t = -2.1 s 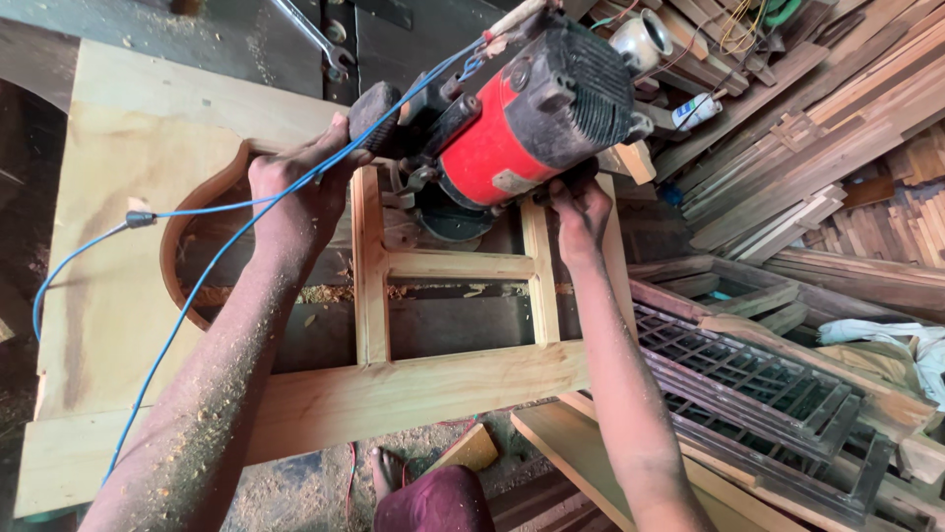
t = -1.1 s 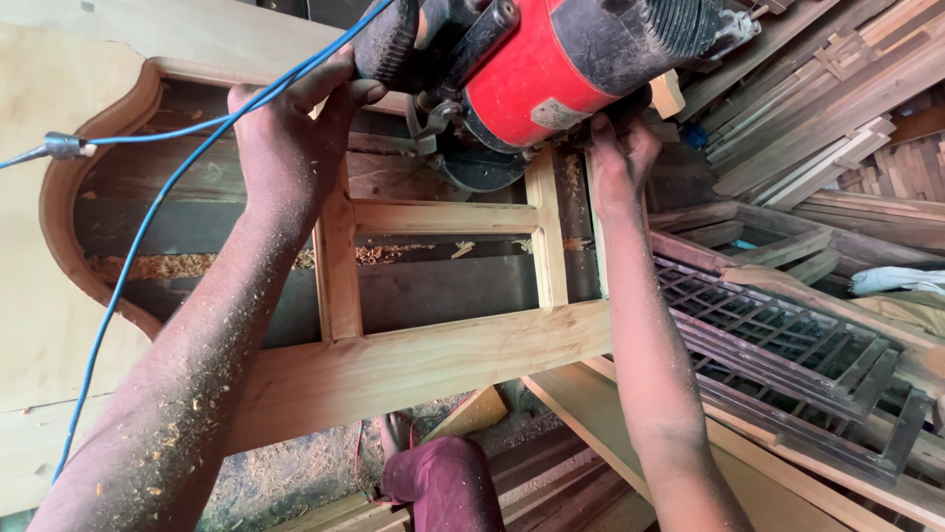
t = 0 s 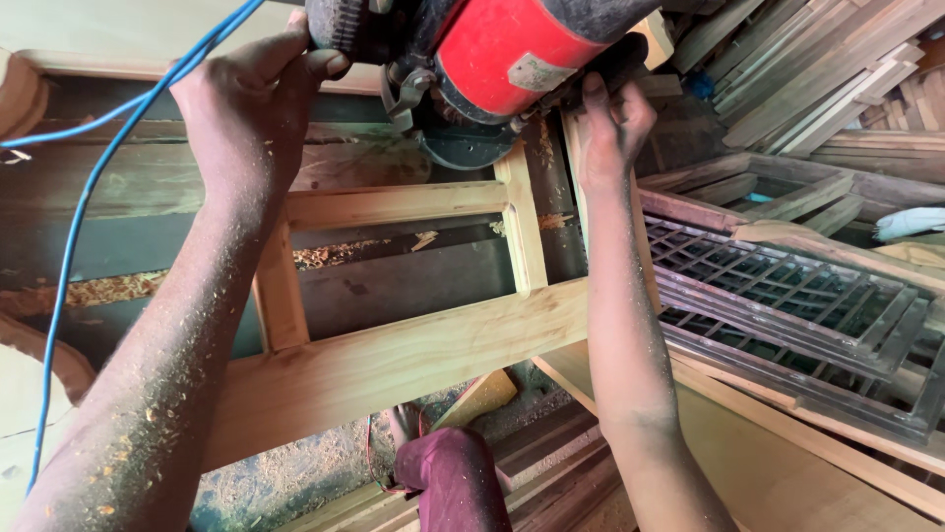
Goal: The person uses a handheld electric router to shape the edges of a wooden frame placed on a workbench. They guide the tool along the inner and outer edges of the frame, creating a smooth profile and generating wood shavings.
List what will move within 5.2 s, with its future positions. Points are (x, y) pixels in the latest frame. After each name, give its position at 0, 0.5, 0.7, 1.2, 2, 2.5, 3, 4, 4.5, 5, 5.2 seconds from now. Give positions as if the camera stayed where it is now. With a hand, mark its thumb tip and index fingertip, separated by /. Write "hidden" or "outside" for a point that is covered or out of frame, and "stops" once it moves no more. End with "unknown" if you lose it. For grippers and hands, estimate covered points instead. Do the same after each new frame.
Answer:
red and black electric router: (505, 53) (530, 66) (543, 70) (545, 79) (541, 112) (546, 118) (537, 120) (520, 124) (511, 126) (503, 124) (502, 125)
wooden frame with arched opening: (278, 214) (307, 204) (320, 203) (326, 207) (330, 182) (348, 167) (353, 162) (340, 167) (328, 170) stops
left hand: (324, 58)/(313, 35) (360, 57)/(342, 60) (385, 45)/(365, 48) (391, 53)/(389, 39) (382, 75)/(359, 92) (388, 95)/(380, 83) (379, 100)/(351, 105) (349, 111)/(340, 119) (328, 121)/(315, 137) (309, 112)/(305, 144) (301, 115)/(300, 143)
right hand: (595, 83)/(591, 76) (623, 84)/(623, 65) (632, 87)/(627, 68) (645, 94)/(637, 77) (643, 128)/(637, 105) (641, 137)/(639, 111) (634, 134)/(633, 110) (616, 130)/(619, 105) (610, 127)/(607, 118) (608, 125)/(612, 109) (608, 124)/(607, 107)

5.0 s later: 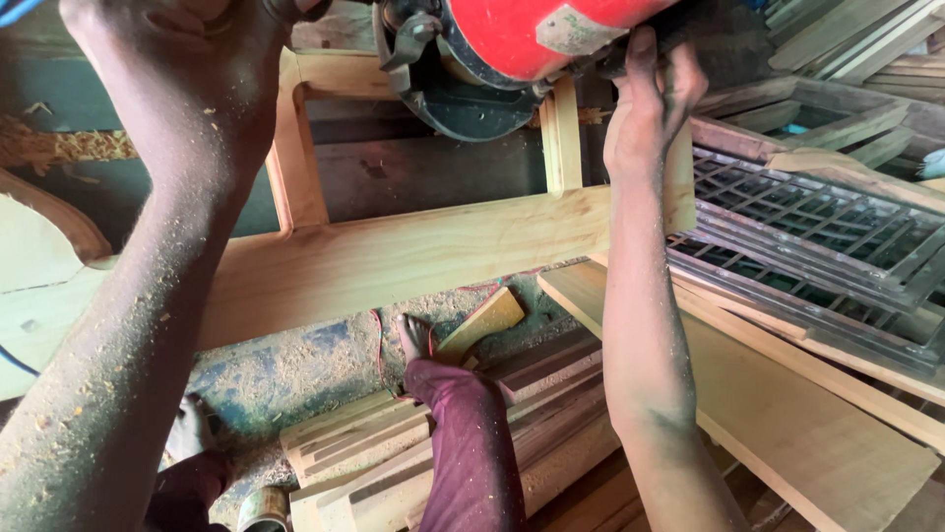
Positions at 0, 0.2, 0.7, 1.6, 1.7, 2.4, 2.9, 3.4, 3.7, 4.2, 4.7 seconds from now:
red and black electric router: (517, 37) (515, 38) (499, 53) (460, 66) (455, 61) outside outside outside outside outside (716, 78)
wooden frame with arched opening: (295, 77) (293, 77) (332, 94) (404, 190) (409, 196) (349, 159) stops
left hand: outside/(274, 40) (269, 2)/(270, 38) (228, 32)/(231, 61) (205, 56)/(200, 29) (199, 49)/(174, 2) outside outside outside outside outside outside
right hand: (645, 50)/(652, 32) (644, 48)/(646, 27) (633, 54)/(632, 34) (591, 76)/(590, 64) (583, 81)/(584, 61) (558, 113)/(564, 107) (551, 105)/(558, 94) (606, 79)/(620, 58) (589, 61)/(602, 42) (528, 84)/(535, 50) (745, 137)/(708, 136)

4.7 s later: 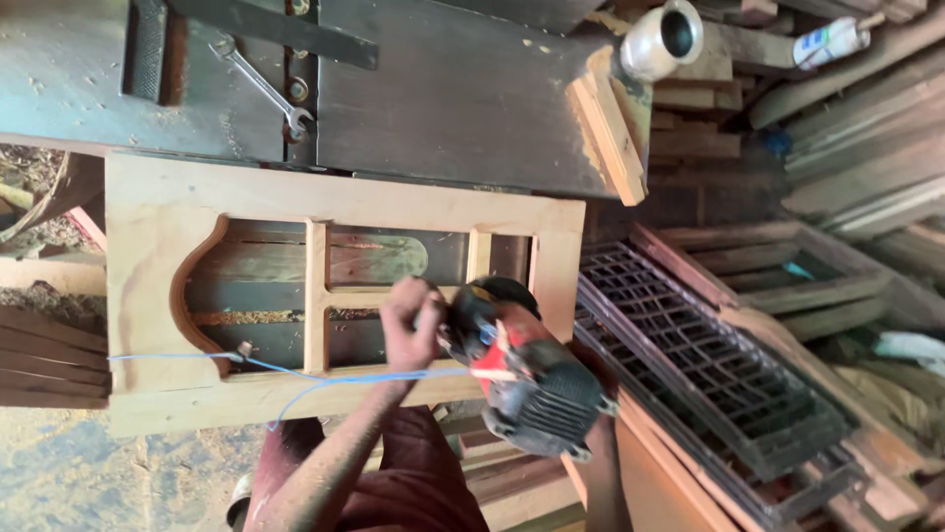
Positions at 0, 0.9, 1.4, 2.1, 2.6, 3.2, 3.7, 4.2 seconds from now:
red and black electric router: (517, 362) (545, 352) (538, 349) (522, 350) (518, 346) (517, 330) (521, 342) (516, 370)
wooden frame with arched opening: (317, 297) (317, 297) (319, 299) (304, 308) (302, 304) (305, 319) stops
left hand: (435, 298)/(431, 314) (470, 302)/(470, 316) (420, 297)/(412, 272) (399, 315)/(401, 288) (394, 313)/(396, 276) (405, 322)/(394, 302) (447, 361)/(429, 301) (445, 320)/(429, 314)
right hand: (582, 361)/(566, 352) (601, 352)/(585, 344) (593, 342)/(581, 330) (589, 340)/(577, 329) (569, 339)/(563, 325) (567, 326)/(565, 316) (576, 330)/(566, 319) (536, 367)/(548, 356)

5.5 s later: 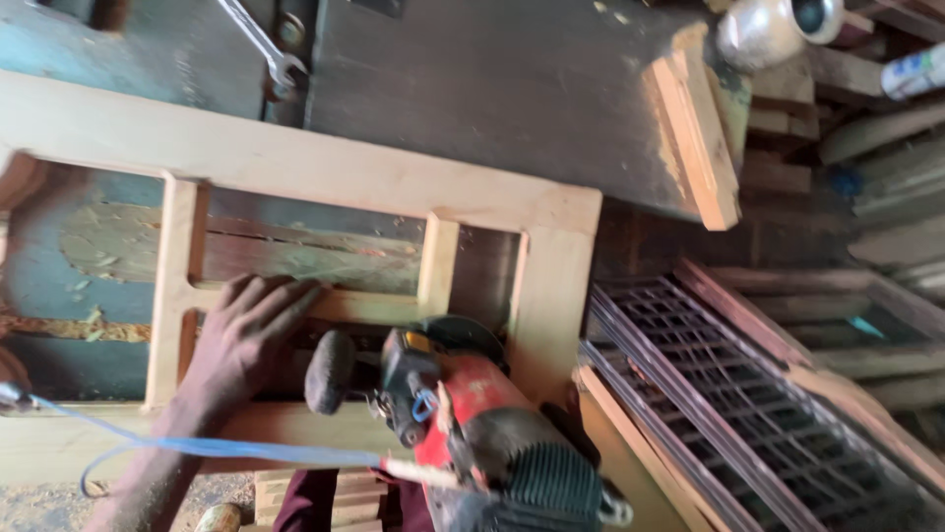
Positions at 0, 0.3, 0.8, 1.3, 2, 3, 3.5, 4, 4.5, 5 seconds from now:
red and black electric router: (472, 426) (458, 376) (475, 365) (479, 355) (505, 357) (468, 362) (456, 298) (503, 309) (506, 368) (493, 300)
wooden frame with arched opening: (177, 296) (188, 276) (205, 280) (192, 297) (186, 286) (180, 319) stops
left hand: (305, 329)/(322, 278) (311, 300)/(328, 253) (332, 302)/(340, 265) (330, 318)/(340, 272) (322, 320)/(327, 274) (357, 398)/(375, 323) (303, 357)/(312, 307) (359, 337)/(351, 307) (357, 386)/(357, 326) (339, 343)/(348, 278)
right hand: (500, 402)/(518, 385) (492, 398)/(511, 381) (487, 392)/(505, 375) (491, 376)/(508, 358) (510, 377)/(521, 354) (536, 359)/(553, 338) (574, 299)/(620, 295) (599, 307)/(628, 278) (596, 314)/(617, 280) (599, 313)/(615, 282)

